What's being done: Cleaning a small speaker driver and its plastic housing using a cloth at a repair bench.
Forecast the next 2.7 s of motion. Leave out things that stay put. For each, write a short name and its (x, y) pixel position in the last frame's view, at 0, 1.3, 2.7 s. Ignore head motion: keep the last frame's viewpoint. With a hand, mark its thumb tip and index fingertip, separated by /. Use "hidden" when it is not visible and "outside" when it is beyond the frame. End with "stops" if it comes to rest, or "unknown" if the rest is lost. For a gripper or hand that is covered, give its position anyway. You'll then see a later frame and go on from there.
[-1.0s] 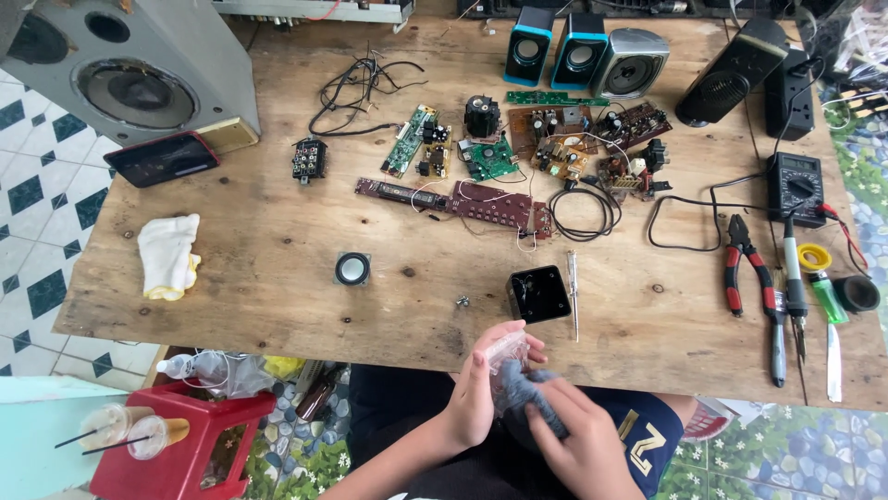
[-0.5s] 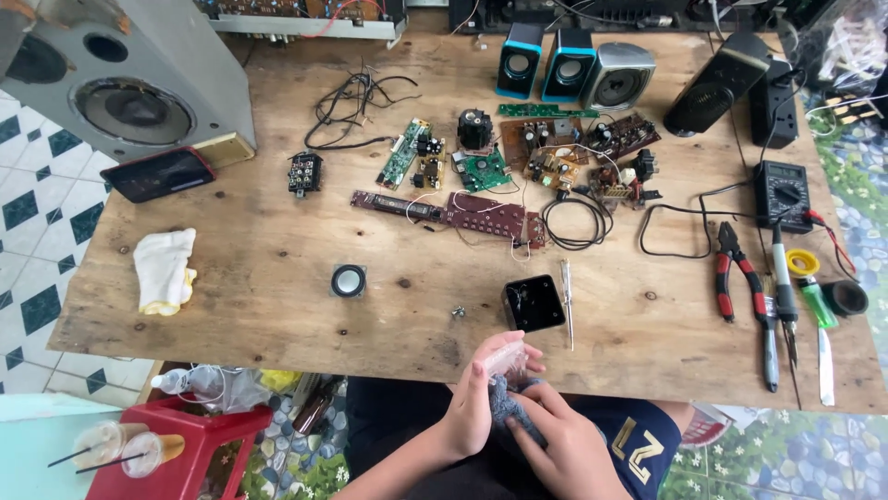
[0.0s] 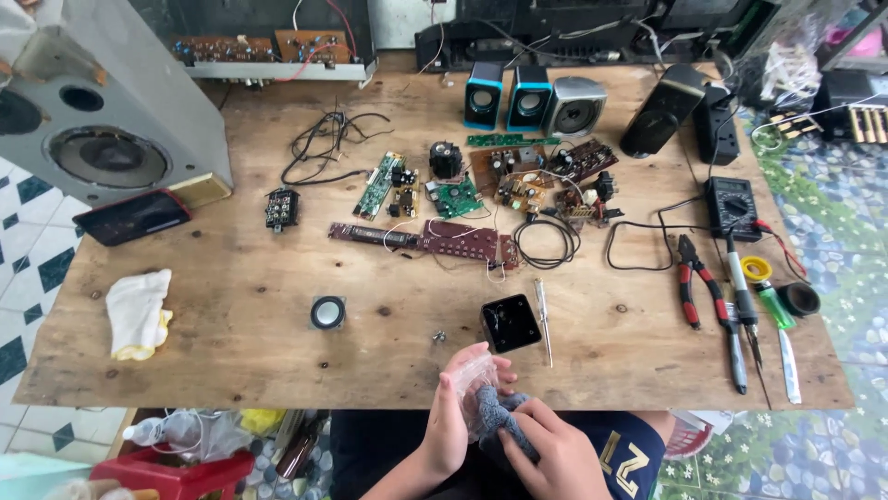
grey-blue cleaning cloth: (499, 417) (495, 403) (590, 395)
left hand: (443, 379)/(485, 351) (449, 372)/(490, 346) (441, 343)/(422, 309)
right hand: (499, 436)/(502, 428) (503, 414)/(497, 394) (608, 345)/(627, 323)

